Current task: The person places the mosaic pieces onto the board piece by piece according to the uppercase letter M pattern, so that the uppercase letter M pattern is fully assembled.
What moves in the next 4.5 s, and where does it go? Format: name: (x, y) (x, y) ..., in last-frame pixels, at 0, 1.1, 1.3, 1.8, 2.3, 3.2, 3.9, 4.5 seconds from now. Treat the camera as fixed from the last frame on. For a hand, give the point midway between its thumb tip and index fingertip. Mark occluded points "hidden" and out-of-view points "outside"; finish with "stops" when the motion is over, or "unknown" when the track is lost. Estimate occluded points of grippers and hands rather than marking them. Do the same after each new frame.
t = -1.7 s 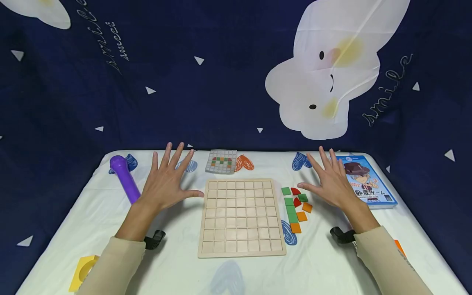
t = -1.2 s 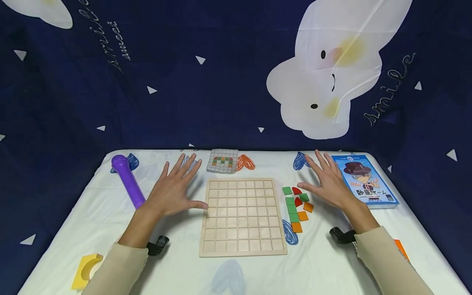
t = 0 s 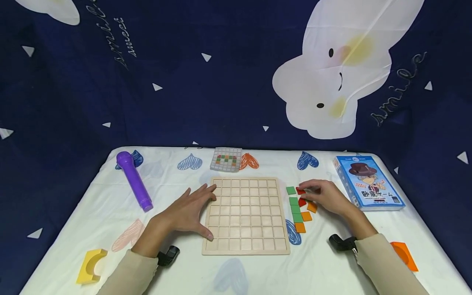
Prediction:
red quarter-circle mosaic piece: (300, 191) (298, 183) (296, 180) (286, 186) (267, 190) (233, 199) (226, 200) (224, 201)
right hand: (296, 193) (295, 188) (293, 184) (281, 189) (262, 192) (227, 200) (221, 203) (219, 204)

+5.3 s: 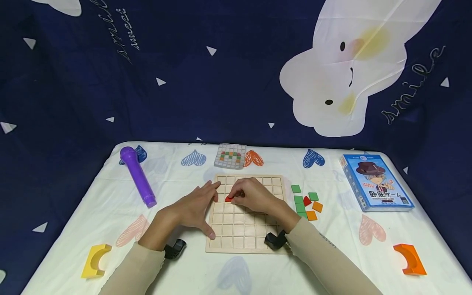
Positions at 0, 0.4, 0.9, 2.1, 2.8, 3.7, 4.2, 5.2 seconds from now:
green square mosaic piece: (296, 188) (296, 188) (296, 188) (296, 188) (297, 192) (298, 194) (298, 194) (260, 196)
right hand: (224, 201) (226, 200) (252, 199) (290, 191) (291, 192) (291, 193) (290, 193) (254, 197)

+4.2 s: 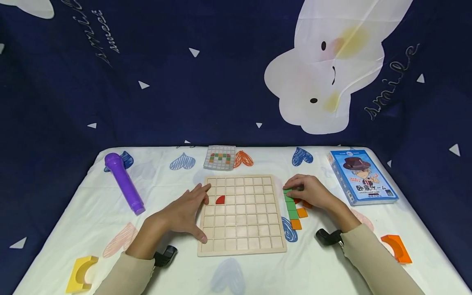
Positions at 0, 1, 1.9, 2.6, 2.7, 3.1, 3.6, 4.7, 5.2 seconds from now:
green square mosaic piece: (288, 193) (250, 197) (234, 200) (230, 200) stops
right hand: (281, 192) (244, 198) (228, 202) (224, 204) (224, 204) (224, 204) (224, 204) (247, 197) (280, 192)

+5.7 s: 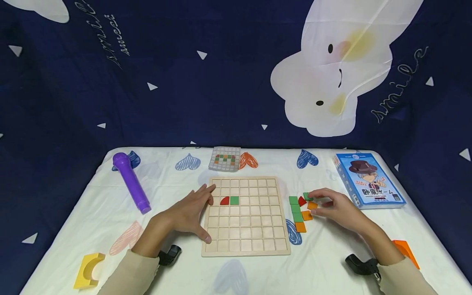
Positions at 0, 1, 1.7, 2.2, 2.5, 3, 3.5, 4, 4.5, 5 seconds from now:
orange square mosaic piece: (313, 206) (313, 206) (311, 201) (289, 197) (276, 198) (257, 197) (249, 198) (246, 200) stops
right hand: (305, 206) (307, 211) (306, 205) (283, 199) (270, 201) (251, 199) (243, 199) (239, 203) stops

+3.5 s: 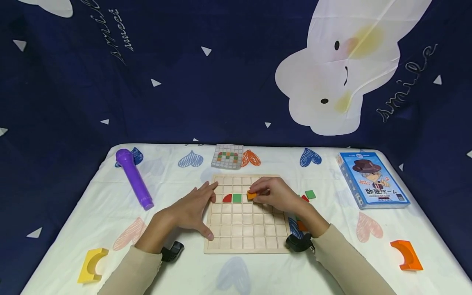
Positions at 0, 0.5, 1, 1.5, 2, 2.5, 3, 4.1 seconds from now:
right hand: (246, 197) (242, 201) (241, 203) (241, 203) (241, 203) (246, 201) (271, 197) (291, 202)

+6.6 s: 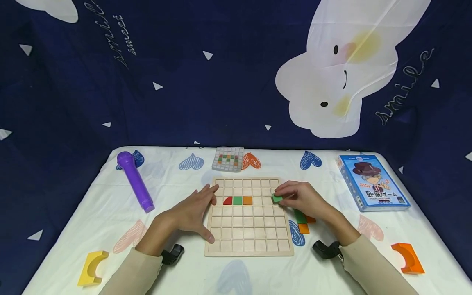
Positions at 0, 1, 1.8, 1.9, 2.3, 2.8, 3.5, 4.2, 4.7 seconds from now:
green square mosaic piece: (277, 198) (259, 201) stops
right hand: (272, 201) (253, 203) (251, 205) (251, 205) (251, 205) (252, 205) (285, 199) (302, 208) (301, 207)

